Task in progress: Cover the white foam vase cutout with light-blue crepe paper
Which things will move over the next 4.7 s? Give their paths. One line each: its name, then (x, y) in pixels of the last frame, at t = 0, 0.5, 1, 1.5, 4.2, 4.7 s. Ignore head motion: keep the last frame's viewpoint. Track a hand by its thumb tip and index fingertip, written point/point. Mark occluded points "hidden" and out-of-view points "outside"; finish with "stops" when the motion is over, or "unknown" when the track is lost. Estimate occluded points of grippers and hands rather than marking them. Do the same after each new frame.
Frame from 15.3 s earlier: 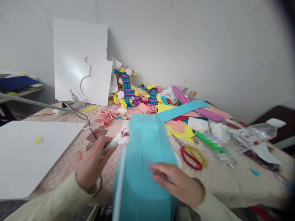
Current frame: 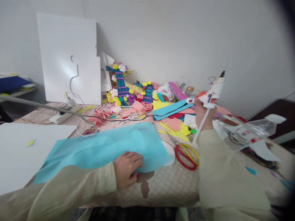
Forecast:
white hot glue gun: hidden hidden (210, 77) (169, 98) hidden (155, 119)
light-blue crepe paper sheet: (104, 152) (100, 150) (94, 149) (88, 149) (105, 158) (108, 159)
left hand: (135, 175)/(142, 169) (149, 154)/(149, 154) (126, 137)/(125, 139) (112, 139)/(114, 137) (125, 127)/(126, 123) (122, 127)/(123, 123)

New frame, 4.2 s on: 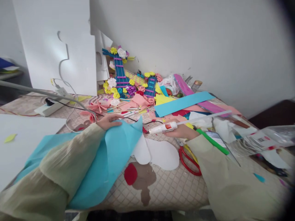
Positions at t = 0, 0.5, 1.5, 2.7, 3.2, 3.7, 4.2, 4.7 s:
white hot glue gun: hidden (160, 117) (164, 118) hidden hidden hidden (162, 136) (164, 139)
left hand: (123, 124)/(125, 119) (120, 124)/(122, 119) (120, 124)/(121, 119) (119, 120)/(120, 114) stops

